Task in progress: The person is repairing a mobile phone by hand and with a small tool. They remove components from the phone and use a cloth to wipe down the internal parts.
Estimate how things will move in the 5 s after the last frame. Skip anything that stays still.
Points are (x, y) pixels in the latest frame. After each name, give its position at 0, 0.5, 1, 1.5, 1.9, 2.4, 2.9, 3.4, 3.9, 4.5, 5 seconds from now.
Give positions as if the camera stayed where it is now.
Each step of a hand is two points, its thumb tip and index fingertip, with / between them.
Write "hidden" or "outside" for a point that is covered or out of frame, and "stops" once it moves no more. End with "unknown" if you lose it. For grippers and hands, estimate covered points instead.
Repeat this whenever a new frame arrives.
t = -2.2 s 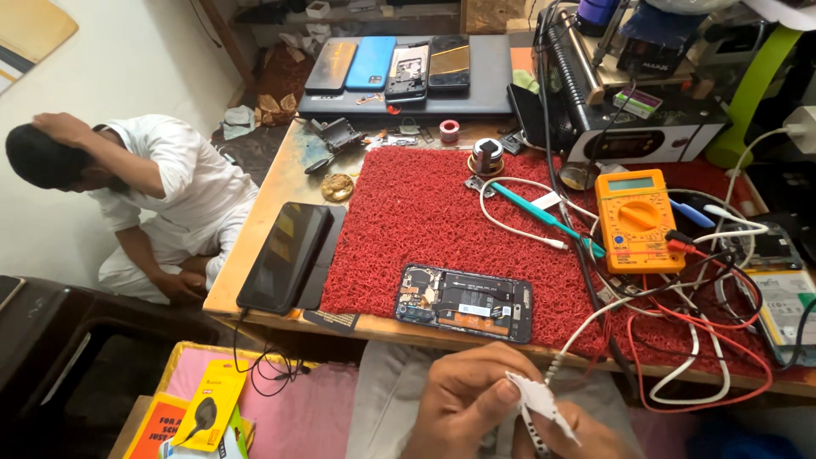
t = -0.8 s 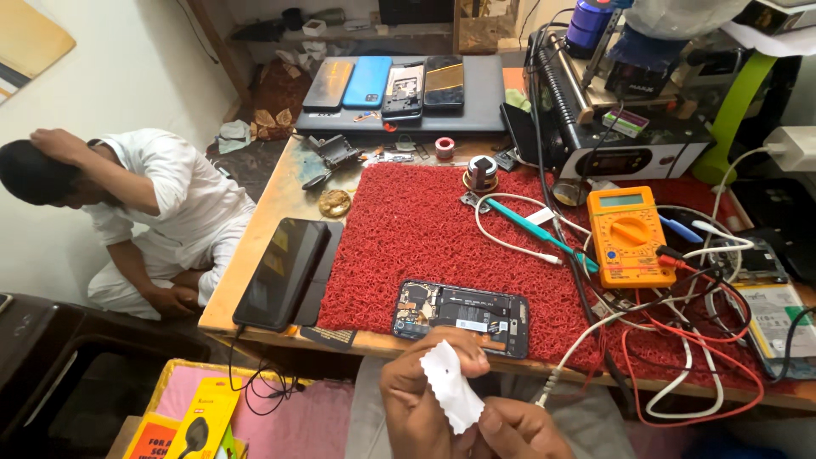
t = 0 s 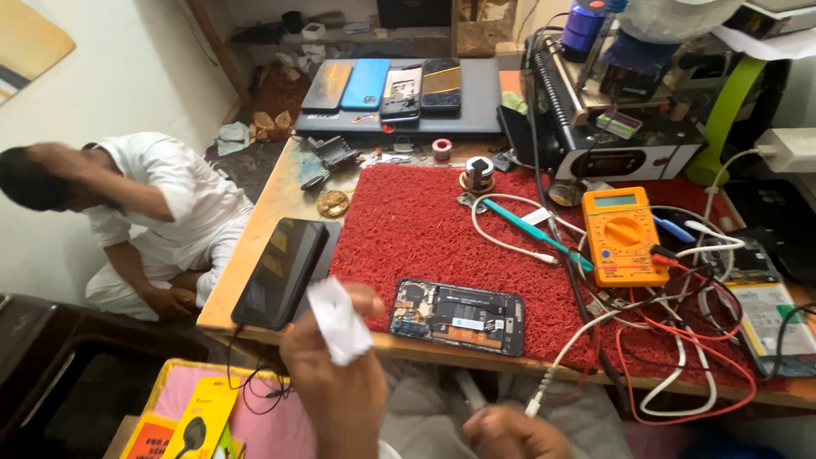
small white cloth: (339, 321) (497, 349) (487, 352) (496, 361) (491, 395) (469, 430) (463, 387) (441, 375) (378, 345) (389, 256) (405, 264)
metal tweezers: (469, 393) (526, 400) (533, 365) (508, 379) (517, 440) (506, 437) (495, 433) (484, 430) (465, 432) (529, 397) (539, 350)
left hand: (364, 309)/(378, 306) (480, 338)/(496, 345) (470, 342)/(486, 352) (473, 367)/(489, 354) (469, 389)/(500, 392) (463, 429)/(490, 454) (456, 388)/(480, 406) (437, 384)/(457, 398) (386, 360)/(400, 377) (382, 269)/(373, 241) (398, 288)/(386, 237)
right hand: (490, 419)/(481, 421) (539, 406)/(513, 423) (540, 395)/(525, 379) (524, 409)/(504, 412) (529, 438)/(510, 453) (504, 443)/(486, 428) (504, 438)/(502, 414) (501, 432)/(473, 429) (492, 452)/(473, 454) (547, 415)/(519, 430) (552, 371)/(556, 344)

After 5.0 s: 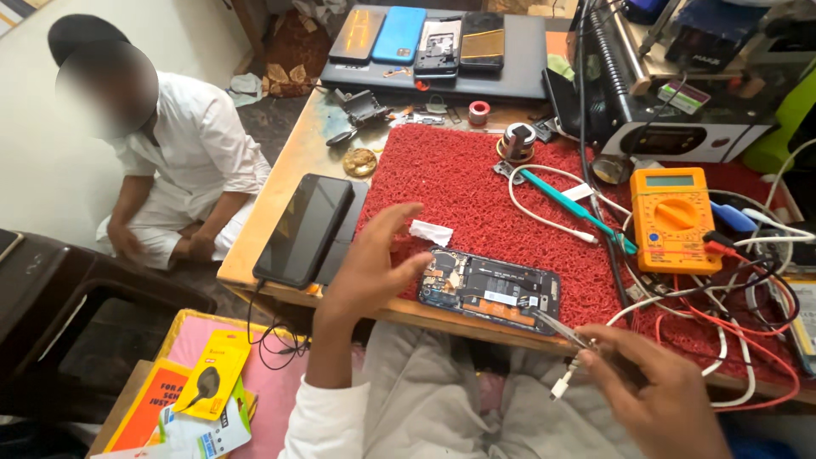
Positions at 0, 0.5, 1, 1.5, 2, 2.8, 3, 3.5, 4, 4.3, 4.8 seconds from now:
metal tweezers: (571, 335) (580, 333) (586, 333) (590, 316) (586, 320) (577, 324) (576, 326) (574, 323) (573, 316) (570, 311) (567, 313)
left hand: (430, 260)/(420, 205) (449, 329)/(444, 241) (450, 325)/(437, 235) (451, 320)/(434, 229) (454, 316)/(435, 228) (450, 318)/(433, 231) (452, 318)/(433, 231) (457, 317)/(438, 234) (452, 318)/(436, 234) stops
right hand: (584, 359)/(590, 330) (591, 350)/(594, 329) (599, 347)/(601, 332) (602, 327)/(606, 309) (603, 328)/(598, 313) (589, 338)/(586, 313) (596, 343)/(589, 316) (594, 344)/(587, 317) (593, 327)/(582, 304) (598, 323)/(579, 300) (593, 327)/(573, 303)

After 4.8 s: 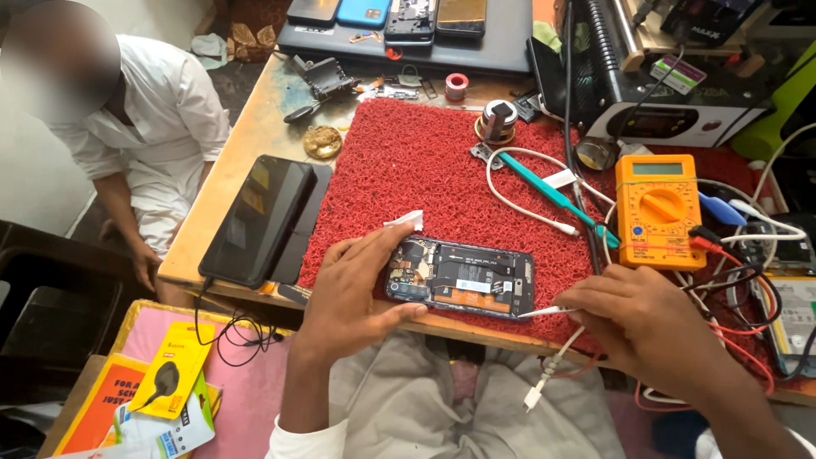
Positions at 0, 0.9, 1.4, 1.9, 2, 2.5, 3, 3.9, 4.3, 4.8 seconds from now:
metal tweezers: (551, 311) (550, 311) (548, 312) (513, 314) (508, 314) (504, 313) (506, 314) (498, 312) stops
right hand: (579, 327)/(558, 301) (586, 321)/(562, 301) (572, 324)/(559, 301) (540, 333)/(530, 311) (532, 336)/(524, 312) (527, 341)/(514, 308) (527, 335)/(520, 311) (531, 330)/(517, 307) (522, 327)/(510, 306) (524, 330)/(505, 308)

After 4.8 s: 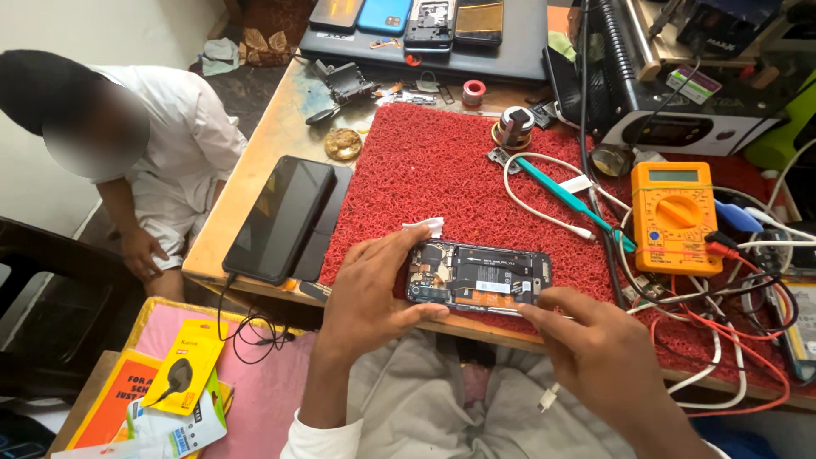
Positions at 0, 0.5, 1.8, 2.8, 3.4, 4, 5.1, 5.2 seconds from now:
right hand: (541, 330)/(523, 308) (542, 329)/(530, 307) (553, 339)/(524, 301) (531, 332)/(521, 310) (527, 344)/(520, 312) (526, 342)/(519, 316) (517, 343)/(518, 324) (525, 343)/(519, 318)

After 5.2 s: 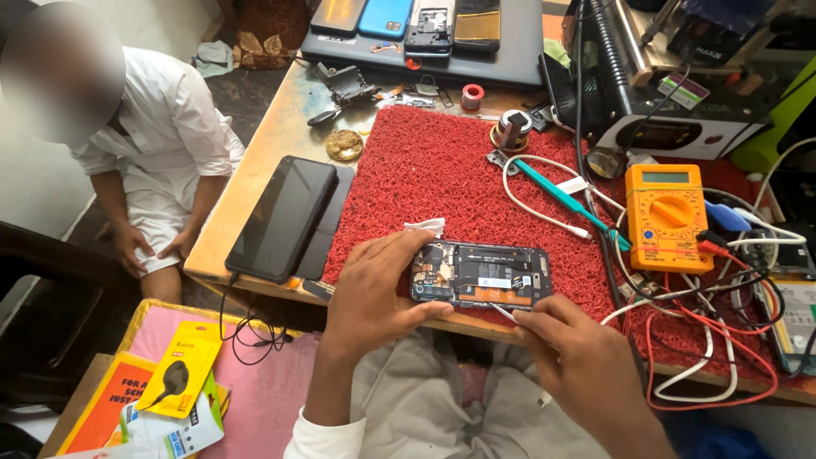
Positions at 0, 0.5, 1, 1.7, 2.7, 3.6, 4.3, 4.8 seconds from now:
small white cloth: (428, 226) (428, 226) (428, 226) (428, 226) (428, 226) (513, 324) (532, 354) (537, 347)
metal tweezers: (511, 316) (516, 316) (513, 316) (517, 322) (513, 324) (535, 326) (587, 333) (594, 325)
left hand: (451, 315)/(429, 231) (451, 314)/(429, 231) (451, 316)/(428, 231) (451, 318)/(428, 233) (451, 315)/(428, 234) (502, 325)/(497, 288) (527, 339)/(522, 307) (532, 346)/(516, 297)
right hand: (524, 338)/(518, 314) (523, 332)/(526, 317) (519, 331)/(526, 319) (513, 333)/(521, 315) (515, 340)/(521, 328) (537, 346)/(523, 315) (557, 358)/(561, 351) (583, 348)/(580, 312)

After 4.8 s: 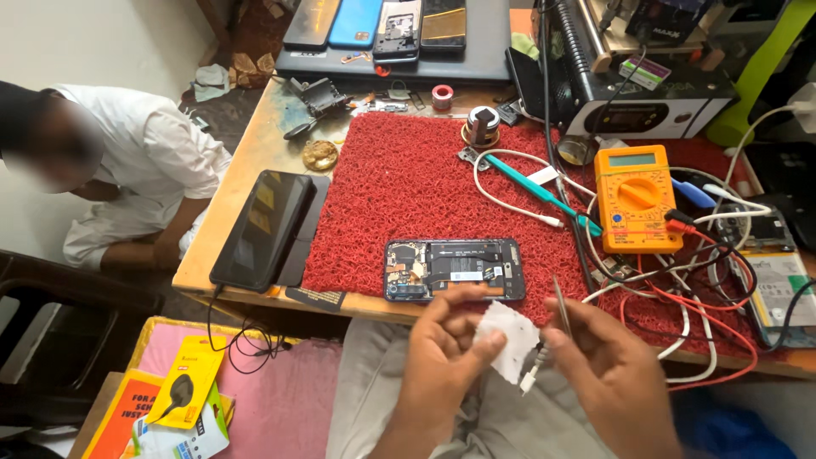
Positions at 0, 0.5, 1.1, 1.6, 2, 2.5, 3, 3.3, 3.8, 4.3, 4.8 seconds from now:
small white cloth: (507, 339) (503, 320) (516, 337) (414, 298) (461, 311) (496, 343) (357, 250) (467, 325) (452, 339) (318, 282) (353, 220)
metal tweezers: (564, 314) (518, 333) (518, 358) (473, 373) (508, 371) (512, 403) (489, 372) (503, 367) (494, 368) (561, 289) (552, 284)
left hand: (499, 338)/(484, 292) (469, 331)/(475, 295) (502, 343)/(523, 355) (386, 302)/(401, 305) (449, 322)/(473, 319) (478, 342)/(510, 354) (340, 258)/(370, 258) (456, 335)/(477, 329) (461, 353)/(467, 342) (331, 286)/(323, 314) (400, 258)/(370, 216)
right hand: (553, 337)/(549, 302) (532, 363)/(512, 360) (535, 375)/(514, 392) (490, 406)/(482, 416) (523, 404)/(504, 419) (519, 398)/(500, 412) (500, 398)/(490, 392) (510, 394)/(498, 381) (505, 391)/(500, 374) (581, 308)/(571, 281) (558, 298)/(558, 278)

